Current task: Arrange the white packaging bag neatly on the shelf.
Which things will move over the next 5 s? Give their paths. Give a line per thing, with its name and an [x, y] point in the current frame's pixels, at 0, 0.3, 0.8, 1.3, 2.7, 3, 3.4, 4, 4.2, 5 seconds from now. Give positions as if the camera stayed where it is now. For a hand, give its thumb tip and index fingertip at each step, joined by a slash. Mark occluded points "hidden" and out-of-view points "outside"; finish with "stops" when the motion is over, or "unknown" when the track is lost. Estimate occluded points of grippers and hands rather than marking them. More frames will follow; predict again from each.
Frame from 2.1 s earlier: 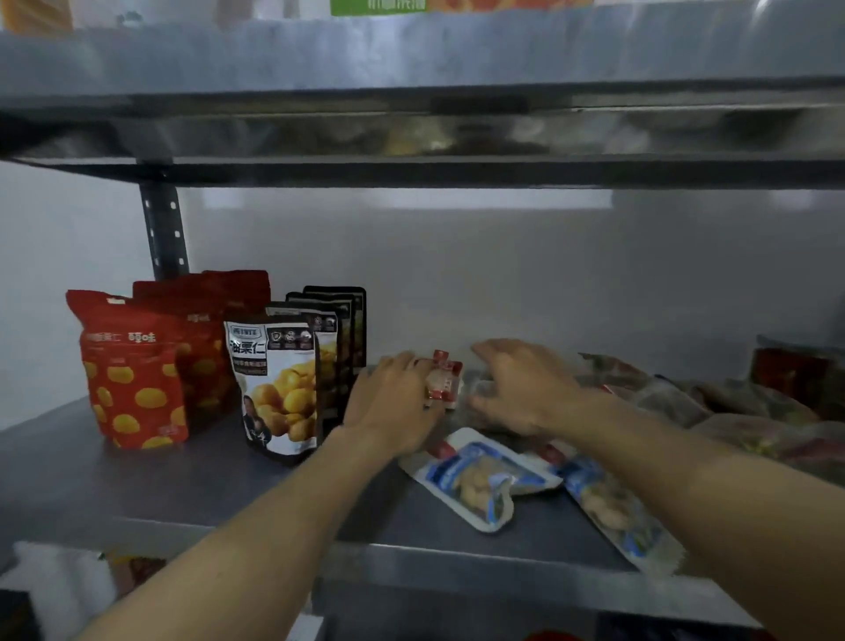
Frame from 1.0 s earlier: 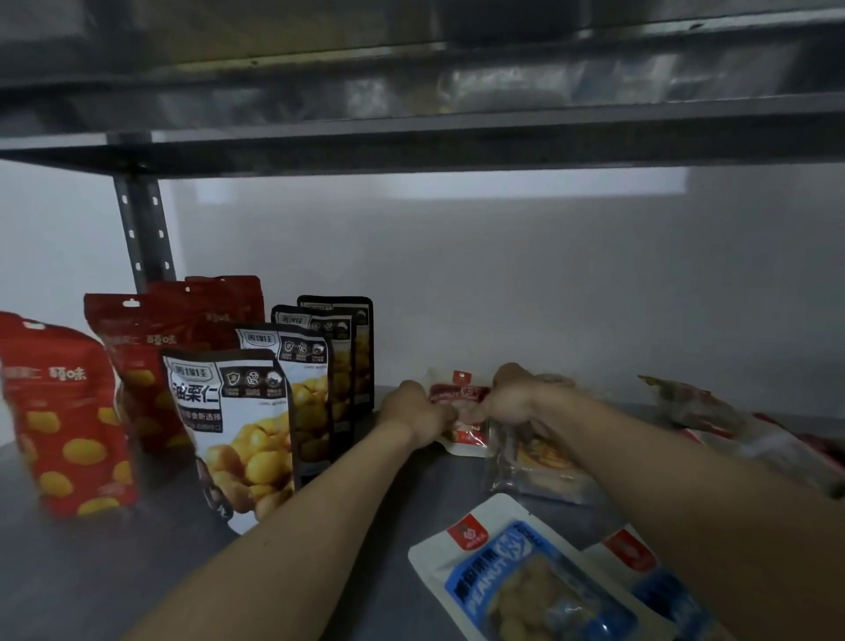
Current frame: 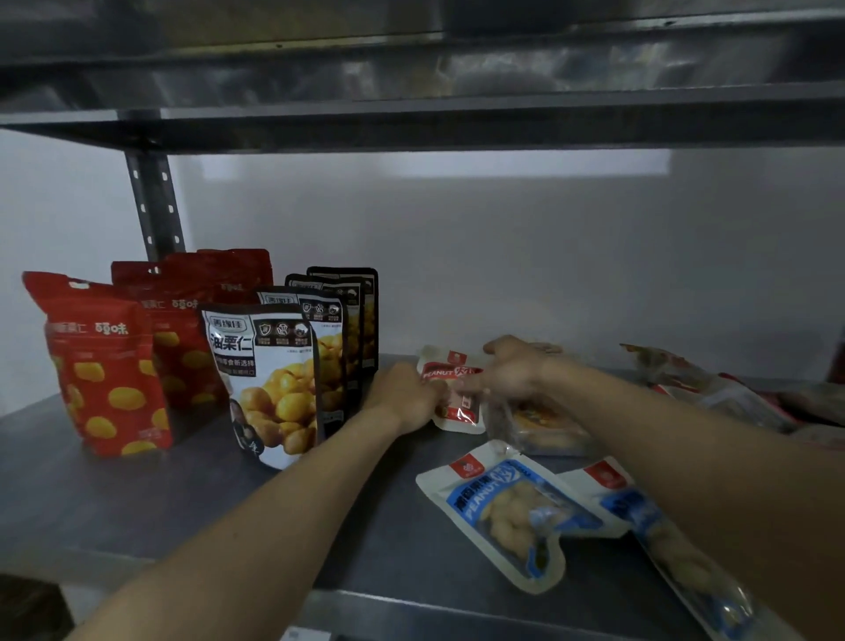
creased white and blue peanut packet: [515, 511] [515, 511] [515, 511] [515, 511] [515, 511] [505, 533] [528, 549] [487, 492] [434, 475] [427, 492]
white and blue peanut packet: [673, 549] [673, 549] [673, 549] [667, 512] [448, 416] [443, 416] [444, 435] [421, 431] [422, 403] [443, 417]
left hand: [441, 377]/[436, 398] [448, 383]/[436, 390] [449, 446]/[409, 454] [489, 481]/[435, 441] [437, 414]/[441, 414] [427, 416]/[432, 417] [412, 423]/[394, 397] [415, 443]/[417, 423] [379, 409]/[403, 439] [457, 424]/[426, 405]
right hand: [446, 383]/[479, 356] [476, 371]/[500, 358] [509, 442]/[558, 440] [648, 561]/[677, 508] [461, 466]/[498, 455] [446, 495]/[504, 472] [462, 527]/[519, 481] [440, 470]/[482, 411] [395, 452]/[438, 408] [456, 401]/[462, 414]

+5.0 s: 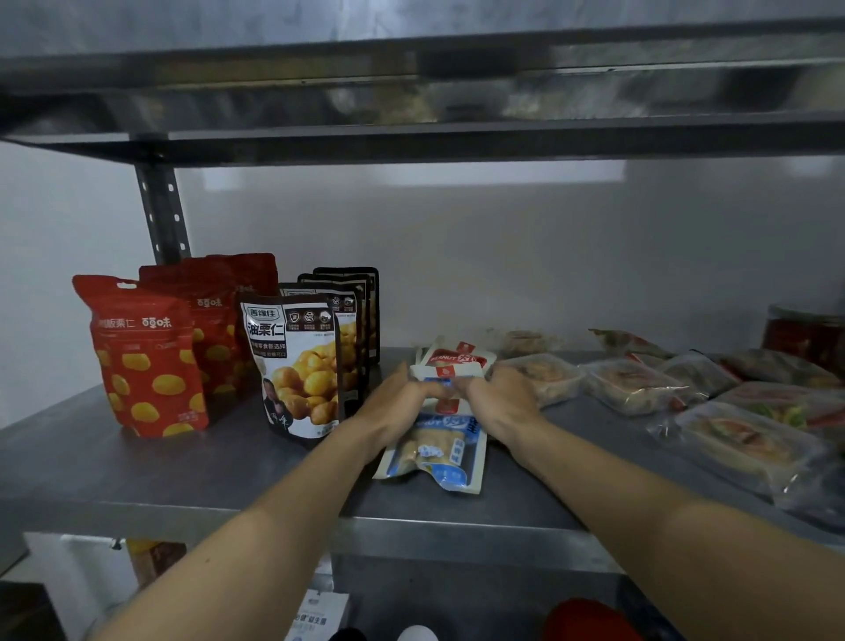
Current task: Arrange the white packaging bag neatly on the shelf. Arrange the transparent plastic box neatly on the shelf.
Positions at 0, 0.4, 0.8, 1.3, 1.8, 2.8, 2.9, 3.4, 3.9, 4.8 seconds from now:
creased white and blue peanut packet: [436, 448] [436, 448] [436, 448] [436, 448] [437, 453] [451, 450] [455, 452] [451, 451] [464, 451] [464, 451]
white and blue peanut packet: [446, 387] [440, 385] [441, 385] [440, 386] [439, 386] [508, 377] stops
transparent plastic mooncake box: [543, 377] [543, 377] [543, 377] [543, 377] [543, 377] [543, 377] [543, 377] [543, 377] [543, 377] [564, 380]
left hand: [458, 392]/[430, 380] [453, 405]/[447, 387] [453, 400]/[448, 380] [441, 389]/[434, 373] [452, 416]/[454, 385] [456, 412]/[452, 385] [460, 413]/[446, 383] [461, 410]/[460, 375] [510, 396]/[495, 338] [586, 392]/[577, 375]
right hand: [456, 375]/[461, 386] [443, 393]/[443, 370] [443, 396]/[439, 377] [433, 375]/[438, 368] [433, 391]/[443, 373] [447, 365]/[447, 364] [449, 367]/[447, 366] [443, 380]/[445, 367] [577, 416]/[575, 360] [623, 405]/[639, 388]

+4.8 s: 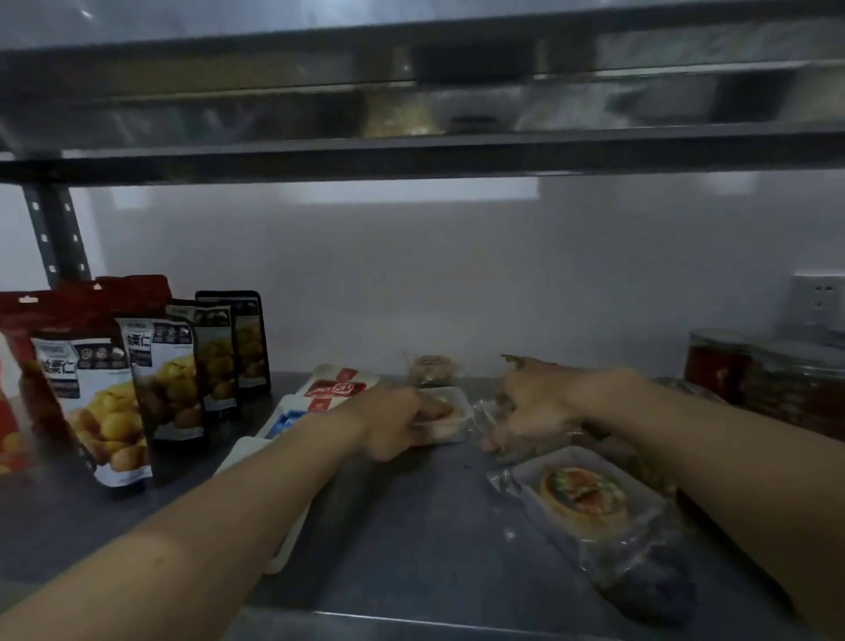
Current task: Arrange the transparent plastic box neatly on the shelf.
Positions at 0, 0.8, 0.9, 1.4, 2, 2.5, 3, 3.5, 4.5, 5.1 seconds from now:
transparent plastic mooncake box: [518, 426] [551, 442] [551, 442] [551, 442] [551, 442] [551, 442] [551, 442] [551, 442] [527, 423] [549, 365]
left hand: [445, 432]/[451, 410] [433, 372]/[439, 362] [427, 371]/[432, 362] [429, 372]/[431, 364] [456, 380]/[452, 373] [433, 452]/[440, 390] [428, 435]/[436, 389] [460, 429]/[444, 381] [526, 421]/[508, 417] [531, 377]/[518, 345]
right hand: [476, 449]/[510, 427] [454, 378]/[442, 357] [462, 377]/[445, 358] [472, 368]/[458, 364] [437, 376]/[445, 374] [452, 428]/[455, 383] [453, 432]/[463, 388] [434, 428]/[452, 385] [515, 417]/[539, 388] [553, 371]/[568, 338]

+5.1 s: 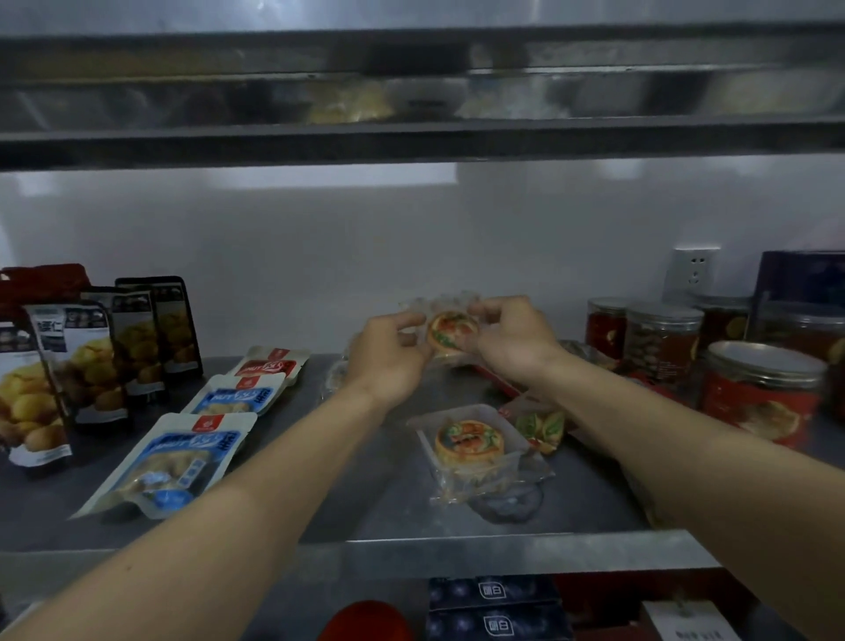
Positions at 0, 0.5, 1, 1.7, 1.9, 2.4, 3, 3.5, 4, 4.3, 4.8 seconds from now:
transparent plastic mooncake box: [452, 330] [336, 417] [345, 435] [357, 437] [360, 437] [363, 435] [364, 421] stops
transparent plastic mooncake box: [469, 447] [469, 447] [469, 447] [469, 447] [469, 447] [469, 447] [469, 447] [482, 440] [392, 469] [329, 525] [335, 506]
left hand: [431, 340]/[423, 315] [331, 427]/[339, 412] [337, 441]/[345, 407] [365, 412]/[365, 399] [366, 414]/[367, 395] [363, 414]/[356, 384] [378, 402]/[371, 373] [493, 454]/[487, 444] [400, 484]/[367, 424] [321, 566]/[307, 495] [329, 569]/[284, 443]
right hand: [450, 334]/[468, 306] [329, 441]/[349, 439] [330, 458]/[368, 429] [373, 399]/[364, 414] [381, 402]/[368, 408] [371, 403]/[377, 396] [445, 391]/[452, 382] [487, 442]/[507, 434] [392, 467]/[432, 441] [320, 537]/[375, 531] [316, 543]/[374, 431]

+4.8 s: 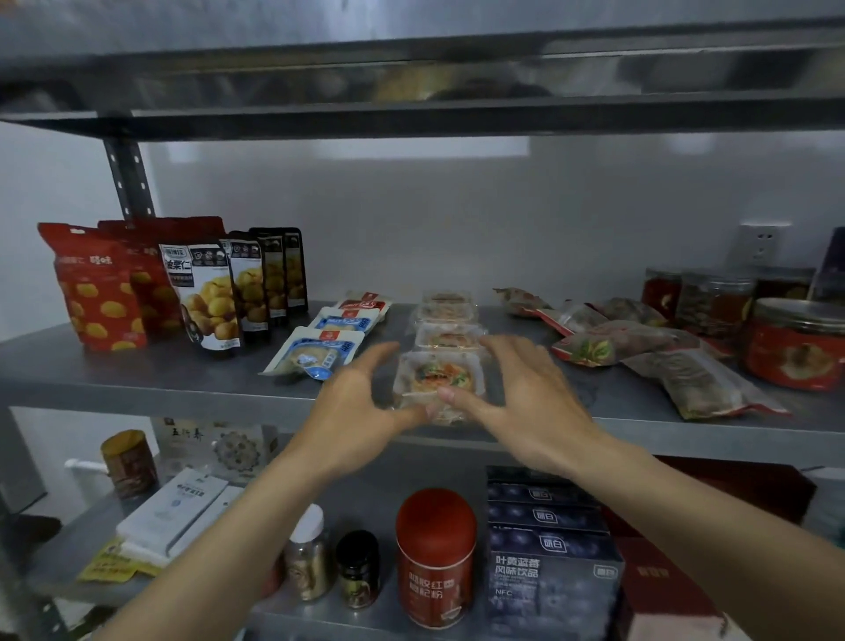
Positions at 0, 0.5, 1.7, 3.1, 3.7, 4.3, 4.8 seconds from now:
transparent plastic mooncake box: [448, 340] [448, 340] [448, 340] [448, 340] [448, 340] [454, 334] [469, 325]
transparent plastic mooncake box: [440, 381] [443, 379] [447, 383] [447, 383] [447, 383] [447, 383] [457, 376]
left hand: [445, 406]/[406, 334] [444, 405]/[430, 324] [450, 299]/[431, 278] [450, 302]/[446, 297] [448, 307]/[441, 313] [469, 324]/[469, 310] [460, 359]/[418, 327]
right hand: [440, 385]/[471, 331] [442, 389]/[460, 318] [446, 299]/[465, 288] [446, 300]/[458, 300] [458, 301]/[459, 309] [455, 309]/[461, 306] [479, 347]/[482, 328]

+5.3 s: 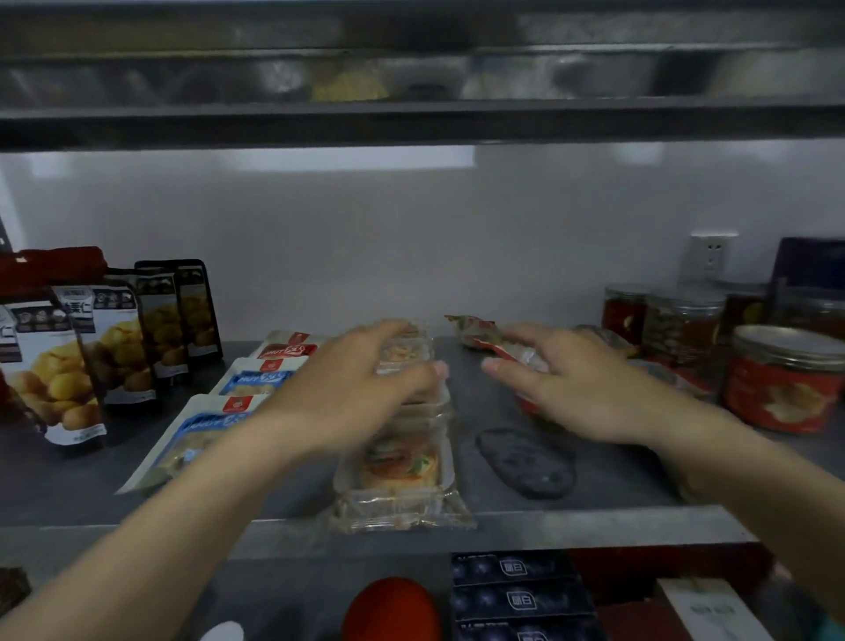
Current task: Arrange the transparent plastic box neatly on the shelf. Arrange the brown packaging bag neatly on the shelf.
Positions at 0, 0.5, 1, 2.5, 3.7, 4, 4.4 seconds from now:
brown snack bag with red edges: [524, 361] [524, 361] [545, 347] [561, 292] [564, 282] [560, 283] [576, 267]
left hand: [449, 353]/[420, 302] [540, 327]/[512, 311] [535, 346]/[526, 340] [559, 286]/[544, 283] [573, 261]/[517, 264] [562, 296]/[546, 288] [534, 285]/[528, 289]
right hand: [482, 354]/[487, 320] [550, 335]/[548, 301] [555, 358]/[547, 330] [567, 280]/[541, 291] [572, 302]/[573, 292] [572, 279]/[566, 285] [580, 258]/[579, 272]

